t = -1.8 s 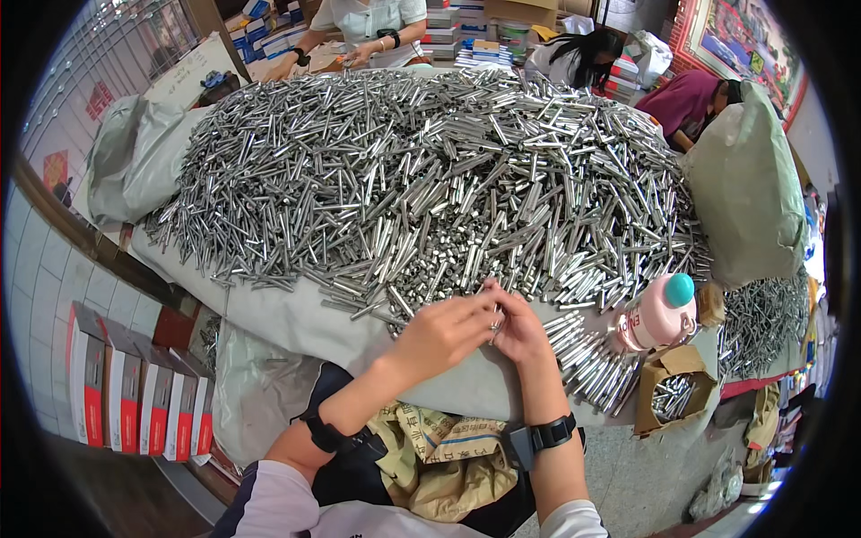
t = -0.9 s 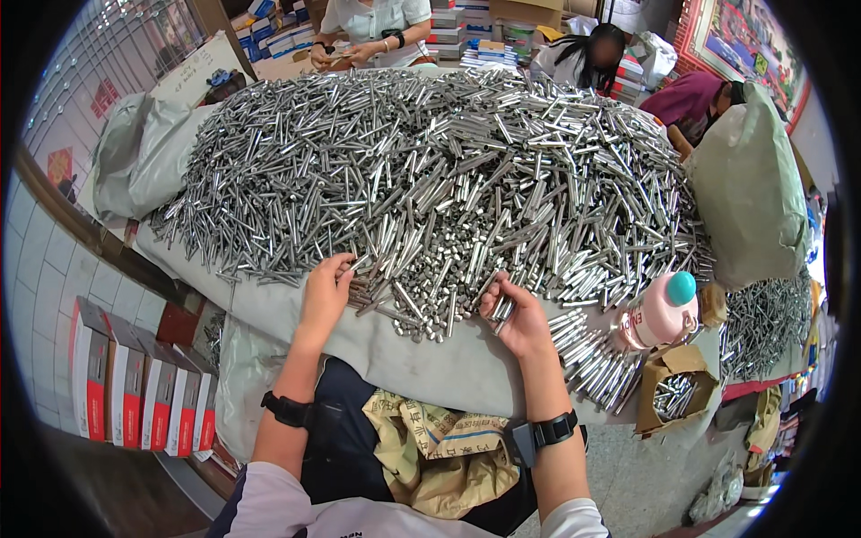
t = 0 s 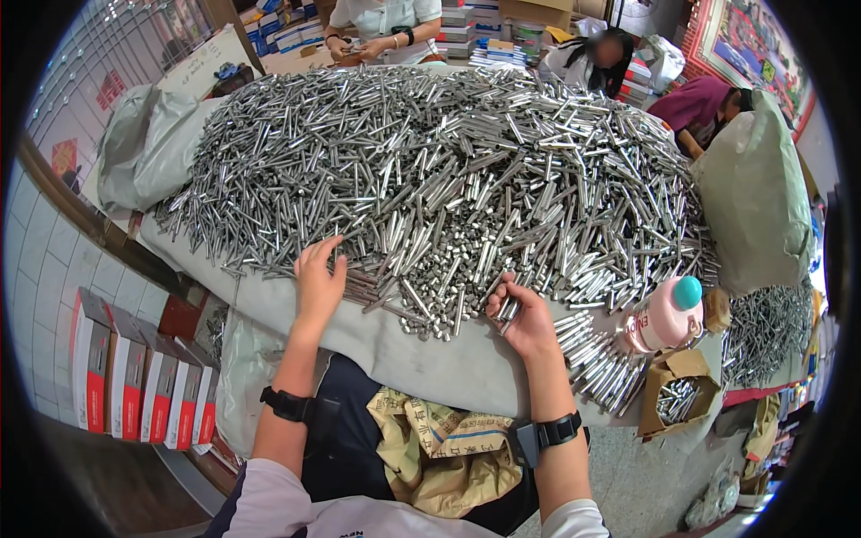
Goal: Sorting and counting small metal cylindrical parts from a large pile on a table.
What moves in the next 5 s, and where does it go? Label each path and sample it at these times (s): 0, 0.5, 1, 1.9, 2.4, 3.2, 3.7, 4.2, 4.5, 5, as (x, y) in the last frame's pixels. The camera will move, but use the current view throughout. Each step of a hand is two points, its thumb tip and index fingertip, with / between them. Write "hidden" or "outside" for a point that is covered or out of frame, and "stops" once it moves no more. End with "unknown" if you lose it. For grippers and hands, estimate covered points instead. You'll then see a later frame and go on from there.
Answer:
bundle of silver metal rods: (507, 311) (506, 312) (504, 310) (496, 312) (492, 309) (501, 300) stops
left hand: (340, 261)/(337, 240) (370, 241)/(370, 222) (388, 238)/(377, 233) (445, 259)/(449, 254) (467, 264)/(462, 257) (406, 253)/(399, 225) (487, 313)/(493, 267) (480, 330)/(488, 282) (480, 327)/(493, 292) (480, 328)/(490, 302)
right hand: (511, 283)/(503, 275) (510, 285)/(502, 276) (508, 284)/(501, 276) (502, 281)/(487, 278) (495, 291)/(474, 284) (498, 287)/(480, 269) (492, 300)/(482, 269) (492, 299)/(483, 265) (502, 289)/(485, 263) (502, 292)/(484, 263)

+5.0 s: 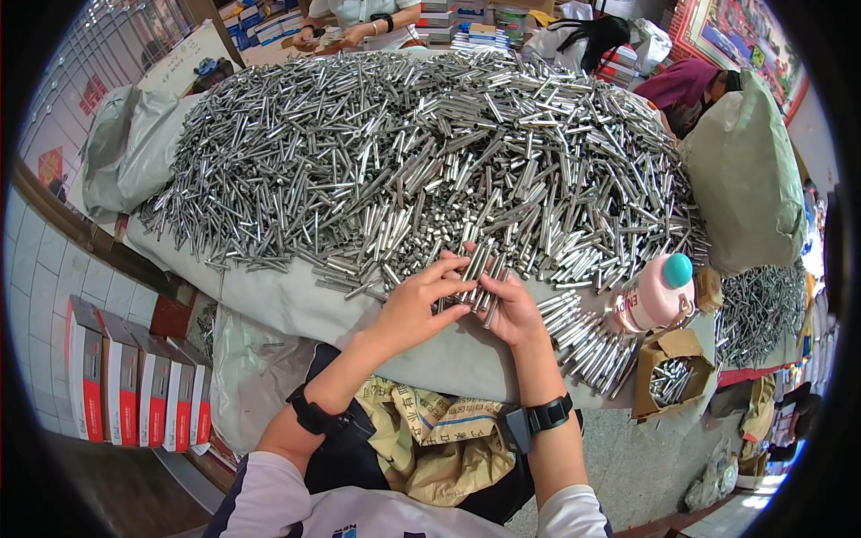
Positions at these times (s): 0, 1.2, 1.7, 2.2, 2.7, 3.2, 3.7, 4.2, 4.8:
left hand: (464, 312)/(473, 285) (324, 246)/(316, 225) (324, 241)/(319, 221) (414, 272)/(415, 251) (453, 294)/(460, 273) (433, 272)/(432, 258) (462, 311)/(483, 308) (465, 309)/(488, 279) (502, 316)/(512, 273)
right hand: (485, 274)/(467, 245) (486, 274)/(475, 243) (486, 273)/(474, 243) (486, 271)/(467, 251) (481, 285)/(464, 258) (477, 290)/(465, 262) (484, 276)/(471, 272) (492, 263)/(480, 257) (491, 267)/(466, 261)

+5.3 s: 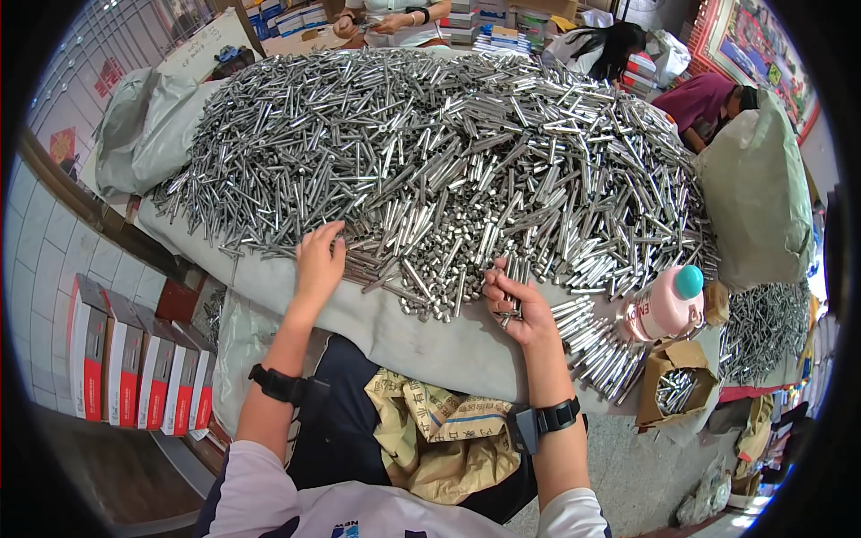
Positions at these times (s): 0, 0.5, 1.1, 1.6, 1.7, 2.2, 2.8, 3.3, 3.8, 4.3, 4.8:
bundle of silver metal rods: (509, 292) (510, 292) (509, 294) (509, 292) (509, 292) (508, 292) (507, 291) (504, 290) (509, 278) (506, 302) (511, 311)
left hand: (343, 241)/(343, 225) (362, 232)/(355, 219) (311, 212)/(309, 204) (335, 233)/(329, 225) (334, 234)/(331, 222) (342, 230)/(339, 216) (349, 226)/(342, 216) (472, 273)/(473, 267) (489, 287)/(493, 271) (494, 335)/(494, 289) (507, 325)/(508, 293)
right hand: (501, 278)/(497, 263) (500, 280)/(497, 263) (499, 279)/(495, 262) (499, 279)/(494, 262) (498, 279)/(494, 262) (497, 280)/(492, 263) (496, 278)/(490, 261) (503, 270)/(495, 258) (492, 275)/(496, 257) (490, 299)/(493, 278) (490, 321)/(508, 272)

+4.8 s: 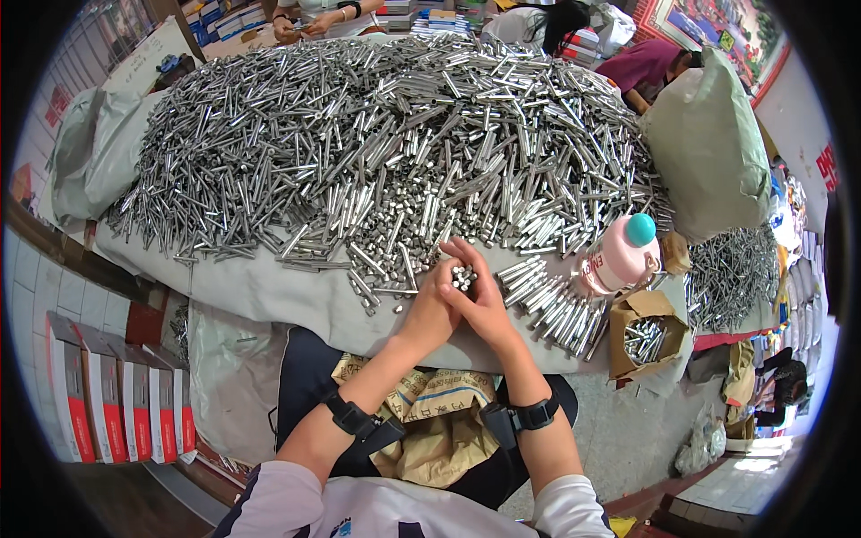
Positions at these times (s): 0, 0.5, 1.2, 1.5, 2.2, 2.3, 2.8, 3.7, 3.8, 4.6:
bundle of silver metal rods: (461, 278) (455, 281) (383, 288) (280, 309) (374, 321) (363, 326) (324, 325) (370, 309) (373, 309) (463, 302)
left hand: (461, 294)/(457, 262) (460, 289)/(450, 268) (404, 275)/(394, 277) (283, 285)/(281, 290) (395, 300)/(389, 302) (383, 305)/(379, 310) (330, 301)/(328, 310) (380, 288)/(377, 297) (383, 289)/(380, 298) (484, 300)/(470, 296)
right hand: (441, 290)/(453, 240) (478, 254)/(458, 233) (437, 282)/(430, 270) (417, 300)/(415, 286) (405, 321)/(401, 315) (393, 331)/(390, 323) (379, 329)/(372, 320) (430, 266)/(419, 261) (439, 261)/(429, 256) (573, 225)/(571, 208)

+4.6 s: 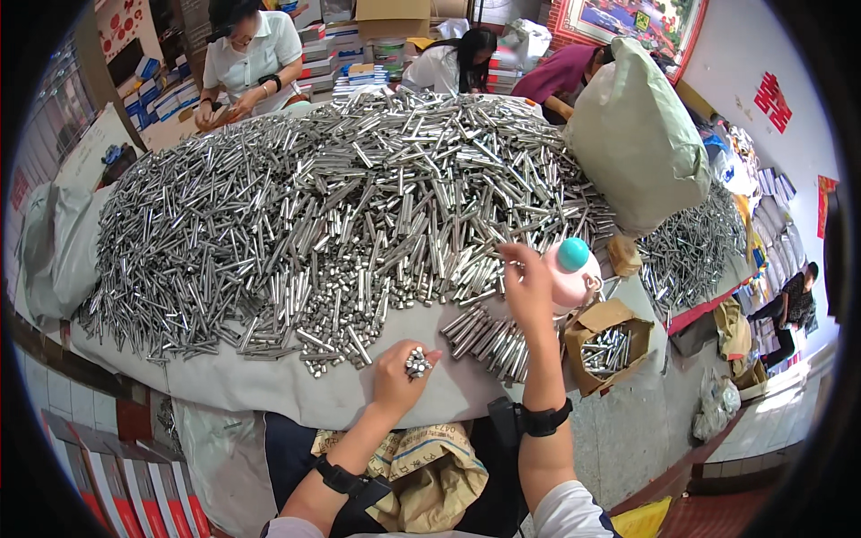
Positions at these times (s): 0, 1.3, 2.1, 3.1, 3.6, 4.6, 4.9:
bundle of silver metal rods: (417, 362) (399, 351) (408, 348) (404, 349) (404, 348) (408, 346) (410, 343)
small handful of silver metal rods: hidden hidden hidden hidden hidden (486, 268) (457, 281)
left hand: (437, 355)/(423, 355) (423, 341)/(409, 344) (429, 339)/(417, 341) (426, 337)/(413, 341) (427, 339)/(412, 342) (427, 337)/(414, 340) (429, 337)/(419, 332)
right hand: (509, 264)/(503, 248) (495, 288)/(487, 272) (506, 264)/(506, 242) (482, 285)/(498, 259) (487, 288)/(502, 255) (486, 267)/(483, 275) (456, 288)/(449, 276)

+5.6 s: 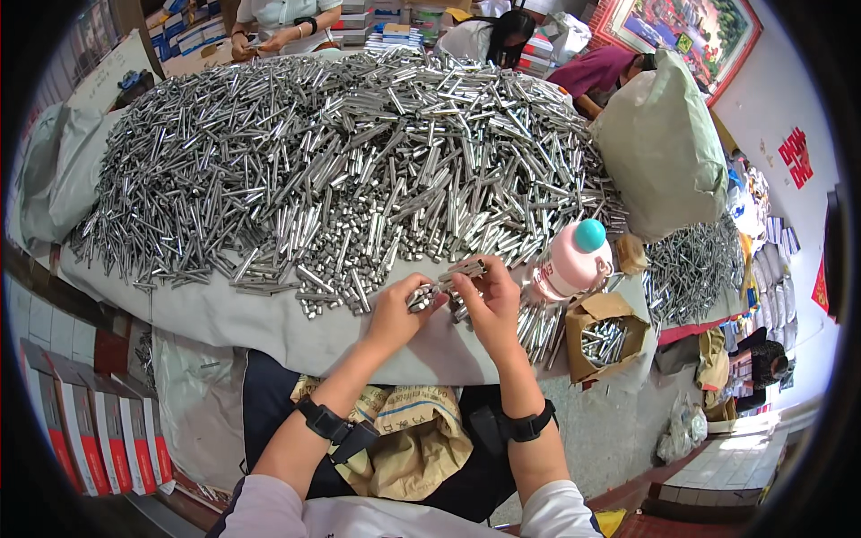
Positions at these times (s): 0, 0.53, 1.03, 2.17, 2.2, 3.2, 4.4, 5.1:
small handful of silver metal rods: (465, 270) (460, 273) (450, 274) (430, 287) (430, 287) hidden hidden hidden
left hand: (445, 299)/(429, 287) (443, 300)/(427, 289) (438, 300)/(424, 289) (420, 297)/(418, 281) (420, 299)/(419, 281) (430, 305)/(428, 288) stops
right hand: (456, 277)/(464, 264) (450, 281)/(458, 265) (443, 285)/(452, 266) (431, 299)/(429, 276) (433, 298)/(431, 276) (454, 263)/(454, 255) (456, 292)/(462, 285) (465, 290)/(466, 281)

